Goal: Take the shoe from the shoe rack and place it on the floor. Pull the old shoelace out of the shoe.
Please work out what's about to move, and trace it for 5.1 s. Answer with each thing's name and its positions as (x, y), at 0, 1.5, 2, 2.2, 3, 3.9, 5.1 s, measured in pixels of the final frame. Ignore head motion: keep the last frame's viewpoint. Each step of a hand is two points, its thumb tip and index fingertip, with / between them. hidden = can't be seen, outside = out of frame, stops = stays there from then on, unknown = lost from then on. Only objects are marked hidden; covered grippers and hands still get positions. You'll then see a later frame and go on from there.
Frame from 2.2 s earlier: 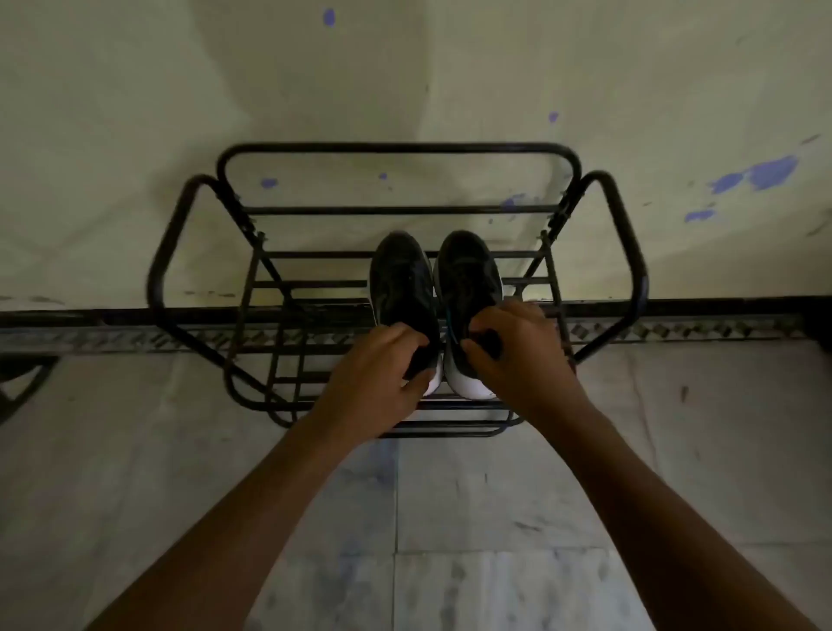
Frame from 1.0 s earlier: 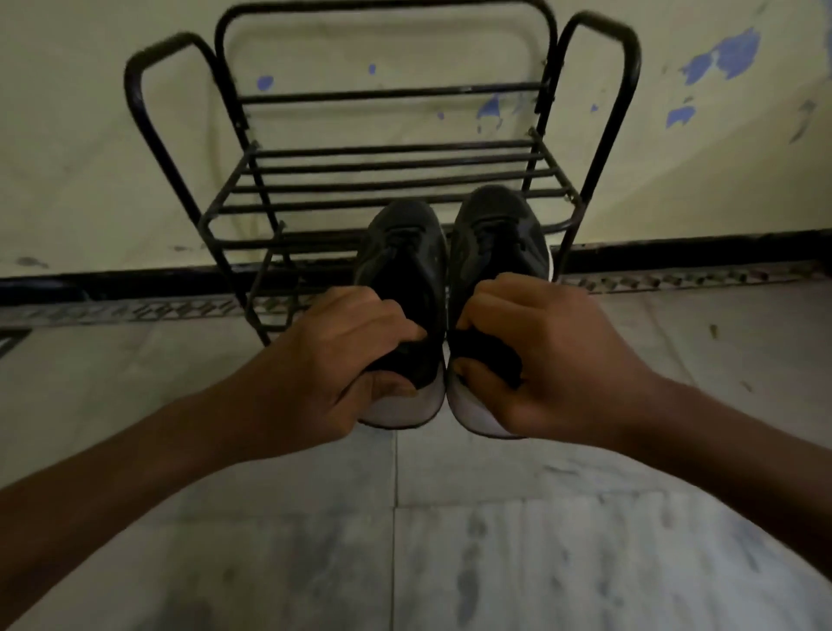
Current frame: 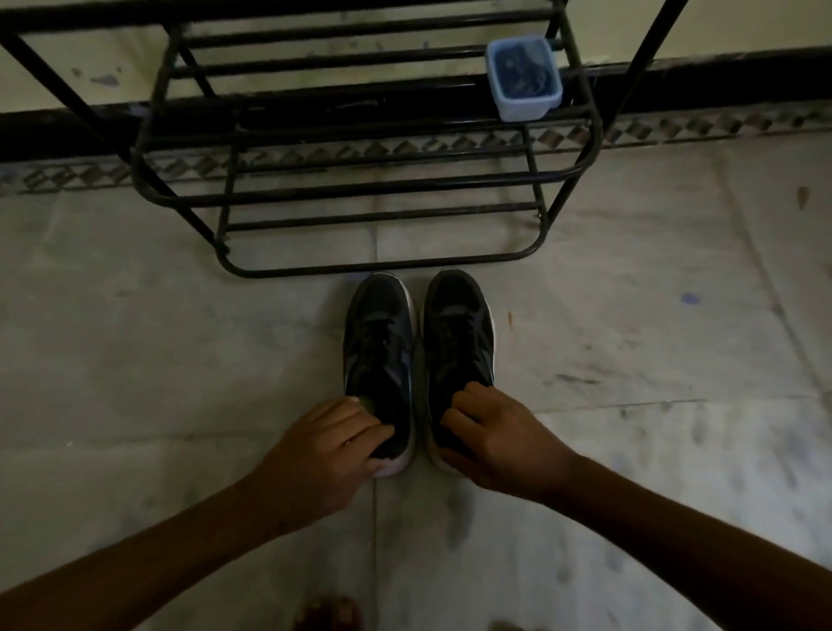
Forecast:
black shoelace: (456, 341) (498, 352) (471, 339) (470, 337) (481, 340) (517, 327) (483, 330)
left hand: (388, 450)/(387, 424) (468, 371)/(459, 360) (420, 328)/(435, 307) (421, 284)/(425, 276) (459, 387)/(463, 313) (463, 387)/(456, 309) (439, 315)/(443, 297)
right hand: (438, 437)/(457, 430) (515, 374)/(538, 341) (495, 392)/(485, 359) (496, 391)/(486, 362) (478, 343)/(478, 349) (559, 292)/(550, 273) (490, 390)/(486, 346)

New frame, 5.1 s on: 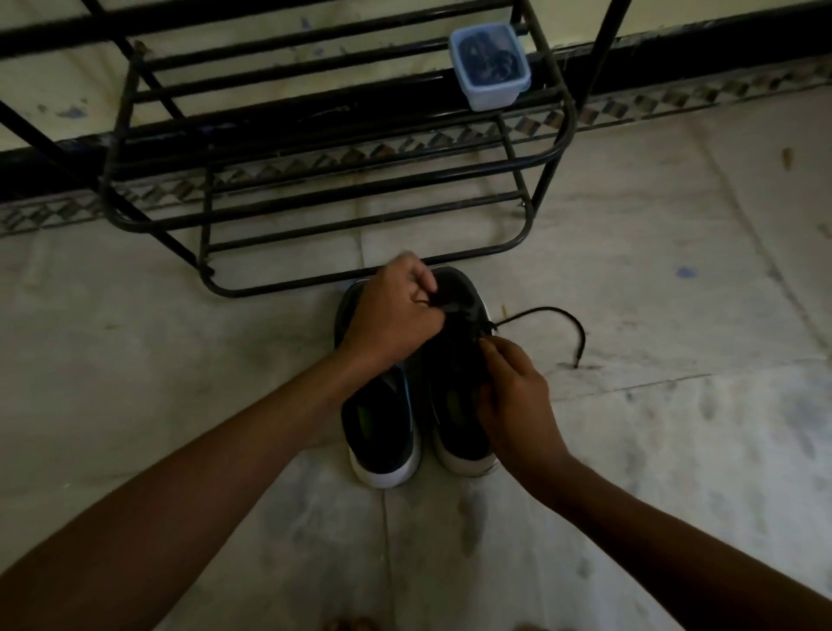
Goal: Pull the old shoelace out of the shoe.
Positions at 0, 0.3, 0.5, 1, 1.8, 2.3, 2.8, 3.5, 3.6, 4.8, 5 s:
black shoelace: (477, 325) (471, 321) (472, 329) (475, 324) (532, 308) (526, 324) (519, 330) (486, 325) (475, 325) (521, 307) (535, 310)
left hand: (429, 314)/(431, 295) (380, 259)/(384, 256) (408, 379)/(414, 354) (461, 386)/(444, 299) (468, 388)/(444, 303) (456, 344)/(456, 335) (444, 302)/(444, 310) (381, 351)/(381, 322) (433, 355)/(423, 325) (467, 384)/(438, 308) (468, 384)/(441, 304)
right hand: (491, 385)/(481, 341) (487, 380)/(482, 335) (478, 364)/(476, 340) (473, 328)/(468, 330) (579, 264)/(596, 283) (468, 379)/(466, 345) (485, 385)/(482, 332) (475, 374)/(478, 327) (471, 358)/(473, 329) (582, 266)/(570, 258) (598, 262)/(610, 265)

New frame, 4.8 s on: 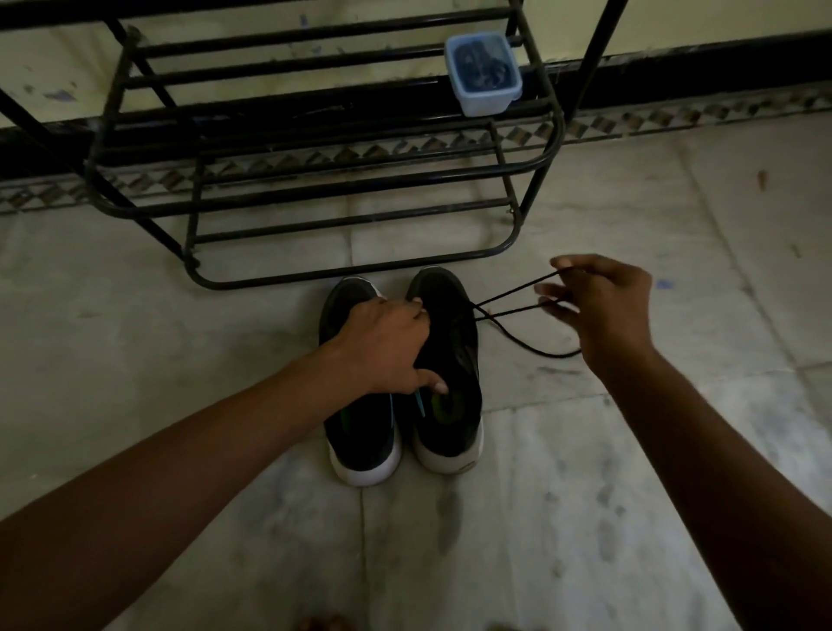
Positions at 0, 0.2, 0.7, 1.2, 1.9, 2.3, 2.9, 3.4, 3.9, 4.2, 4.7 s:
black shoelace: (504, 311) (518, 315) (530, 327) (517, 325) (464, 315) (448, 312) (449, 313) (448, 304) (443, 306) (463, 295) (474, 299)
left hand: (449, 385)/(423, 309) (450, 384)/(427, 305) (438, 329)/(426, 325) (427, 298)/(421, 294) (319, 314)/(303, 307) (307, 271)/(316, 277) (429, 371)/(422, 300) (434, 372)/(425, 299) (436, 375)/(427, 301) stops
right hand: (565, 273)/(554, 264) (580, 270)/(592, 273) (465, 357)/(473, 338) (462, 376)/(459, 327) (458, 378)/(459, 324) (457, 378)/(461, 324) (462, 317)/(448, 298) (461, 320)/(455, 316) (452, 310)/(441, 308) (473, 293)/(472, 283) (469, 313)/(476, 294)

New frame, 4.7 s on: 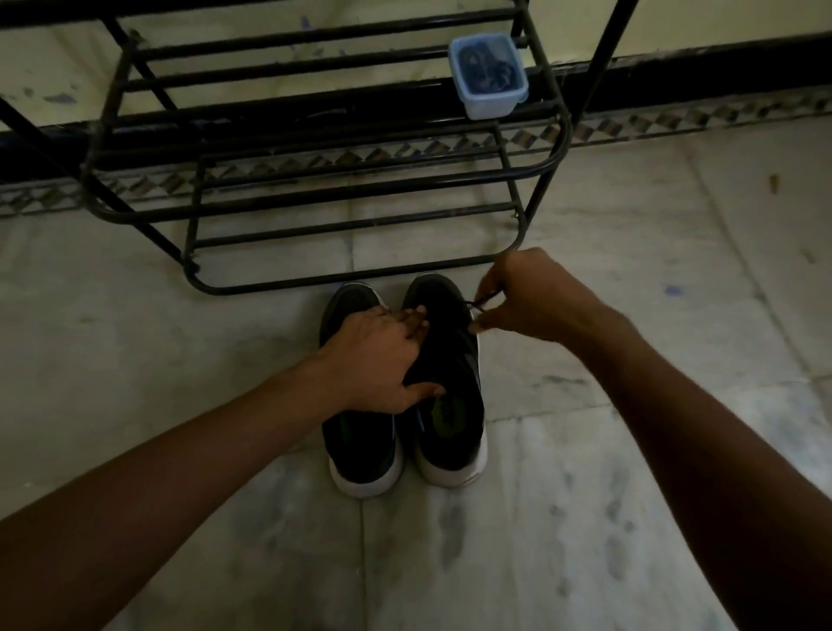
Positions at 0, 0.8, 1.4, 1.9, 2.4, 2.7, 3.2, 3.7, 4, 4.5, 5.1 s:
black shoelace: (478, 306) (533, 321) (528, 313) (495, 310) (469, 311) (447, 323) (413, 294) (509, 325) (599, 354) (528, 393) (543, 374)
left hand: (441, 387)/(431, 313) (449, 375)/(430, 324) (422, 278)/(431, 267) (429, 267)/(416, 275) (426, 287)/(414, 316) (434, 278)/(413, 275) (428, 302)/(407, 315) (521, 291)/(516, 320) (593, 360)/(588, 363) (487, 319)/(493, 292) (342, 399)/(341, 361)
right hand: (473, 320)/(480, 301) (595, 284)/(606, 266) (458, 379)/(453, 334) (459, 376)/(453, 333) (460, 377)/(452, 334) (460, 376)/(454, 333) (459, 377)/(455, 333) (541, 335)/(520, 326) (627, 373)/(608, 364) (544, 350)/(558, 326) (367, 384)/(360, 372)

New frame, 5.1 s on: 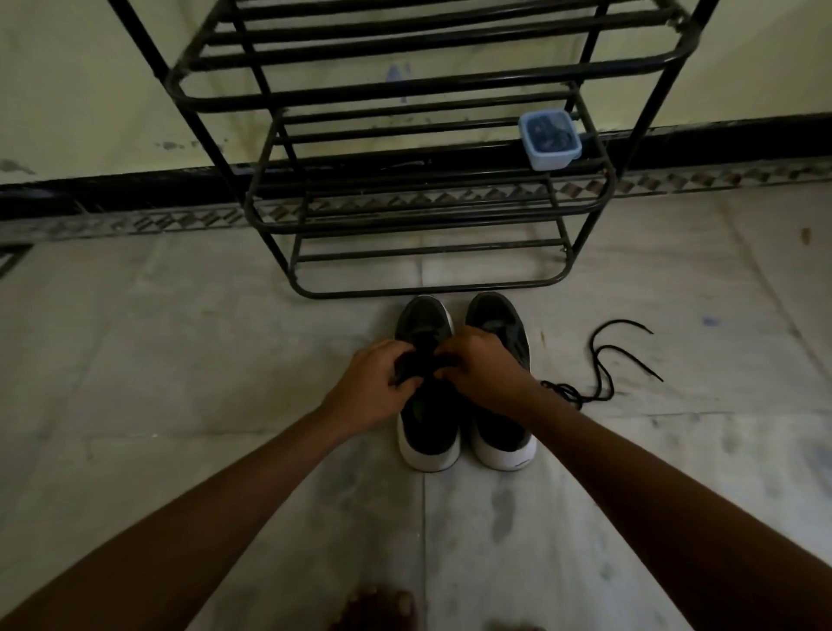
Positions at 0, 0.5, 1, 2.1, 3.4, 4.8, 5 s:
black shoelace: (425, 354) (423, 354) (437, 342) (444, 339) (428, 346) (443, 338) (436, 344)
left hand: (417, 381)/(417, 352) (417, 372)/(418, 350) (418, 372)/(415, 343) (410, 344)/(407, 331) (425, 387)/(418, 332) (417, 359)/(416, 353) (419, 364)/(420, 355)
right hand: (440, 369)/(433, 361) (432, 363)/(426, 368) (452, 340)/(445, 325) (437, 386)/(440, 359) (437, 353)/(432, 350) (456, 367)/(467, 329) (438, 377)/(449, 346)

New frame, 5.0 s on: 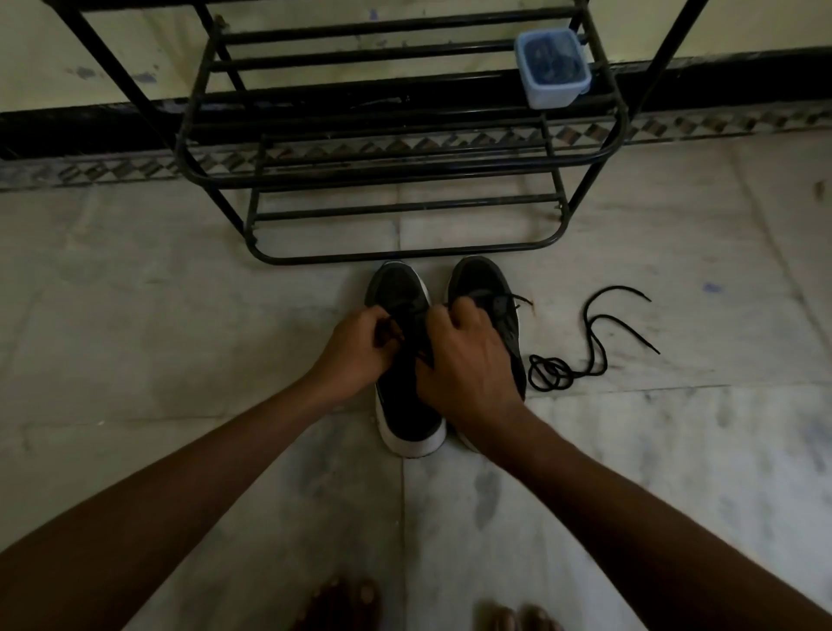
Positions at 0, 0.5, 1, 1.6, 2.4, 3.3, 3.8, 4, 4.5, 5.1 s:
black shoelace: (416, 316) (417, 314) (428, 317) (409, 321) (372, 326) (408, 310) (440, 293) (442, 306) (430, 304) (390, 310)
left hand: (397, 341)/(397, 330) (397, 337)/(398, 324) (389, 337)/(385, 351) (371, 327)/(371, 298) (326, 353)/(332, 304) (395, 365)/(388, 296) (396, 368)/(389, 298) (396, 351)/(391, 304) (383, 316)/(387, 321) (356, 306)/(356, 297)
right hand: (417, 359)/(430, 323) (415, 356)/(421, 332) (451, 306)/(452, 311) (420, 373)/(419, 324) (406, 356)/(414, 342) (413, 316)/(406, 299) (479, 259)/(493, 263) (496, 290)/(503, 243) (403, 366)/(414, 315) (422, 369)/(429, 315)

